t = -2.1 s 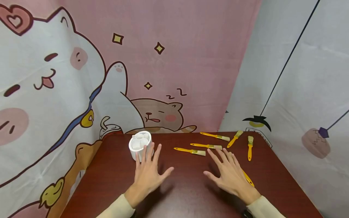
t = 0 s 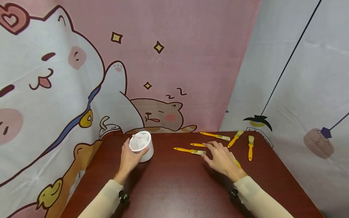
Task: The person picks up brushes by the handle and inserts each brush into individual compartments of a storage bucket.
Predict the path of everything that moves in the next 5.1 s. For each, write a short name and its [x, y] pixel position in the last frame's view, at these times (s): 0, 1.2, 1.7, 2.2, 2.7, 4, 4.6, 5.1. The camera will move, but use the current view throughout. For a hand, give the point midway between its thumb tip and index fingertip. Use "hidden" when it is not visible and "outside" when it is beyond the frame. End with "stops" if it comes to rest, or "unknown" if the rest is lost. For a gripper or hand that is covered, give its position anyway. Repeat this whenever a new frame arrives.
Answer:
white compartmented storage bucket: [142, 146] [143, 147] [146, 149] [150, 153] [156, 157] [172, 167] stops
left hand: [141, 144] [143, 144] [146, 146] [150, 150] [157, 154] [173, 163] stops
right hand: [207, 150] [200, 152] [198, 152] [198, 152] [198, 152] [198, 152] [198, 150] [199, 148]

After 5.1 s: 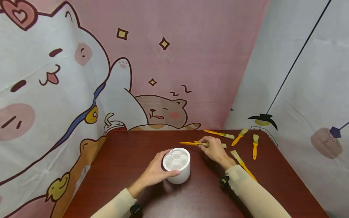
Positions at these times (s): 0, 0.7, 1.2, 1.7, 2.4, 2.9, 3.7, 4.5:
yellow-handled paintbrush: [195, 144] [196, 143] [197, 143] [200, 144] [195, 143] [191, 149] [185, 158] [184, 162]
right hand: [203, 146] [202, 141] [203, 142] [206, 142] [199, 142] [194, 148] [188, 159] [189, 163]

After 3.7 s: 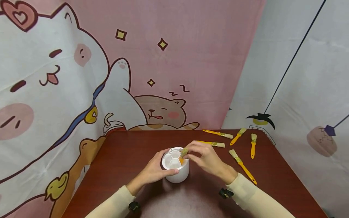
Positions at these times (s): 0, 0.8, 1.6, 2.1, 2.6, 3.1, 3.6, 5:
yellow-handled paintbrush: [183, 156] [181, 161] [183, 163] [177, 163] stops
right hand: [186, 158] [187, 162] [189, 161] [199, 155] [207, 154] [216, 154] [223, 154] [240, 155]

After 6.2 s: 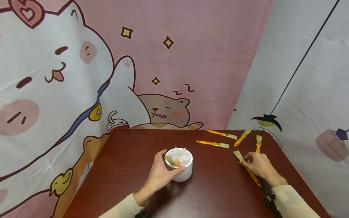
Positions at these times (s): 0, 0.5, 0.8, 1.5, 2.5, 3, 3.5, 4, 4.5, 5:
yellow-handled paintbrush: [246, 167] [247, 166] [246, 166] [246, 165] [240, 160] [234, 160] [227, 158] [219, 156] [214, 156] [210, 157]
right hand: [247, 162] [247, 162] [245, 161] [245, 160] [239, 156] [234, 156] [228, 155] [221, 156] [216, 157] [212, 156]

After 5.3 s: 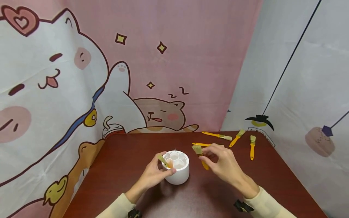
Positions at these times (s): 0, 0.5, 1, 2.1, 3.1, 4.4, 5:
yellow-handled paintbrush: [201, 157] [197, 157] [190, 155] [176, 165] [178, 167] [174, 165] [174, 165]
right hand: [204, 157] [200, 157] [195, 156] [180, 164] [182, 169] [188, 167] [194, 161]

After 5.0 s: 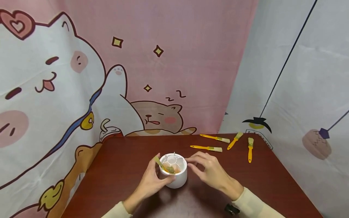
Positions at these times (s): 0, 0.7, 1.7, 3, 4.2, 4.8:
right hand: [191, 164] [197, 156] [206, 150] [215, 147] [215, 150] [216, 150]

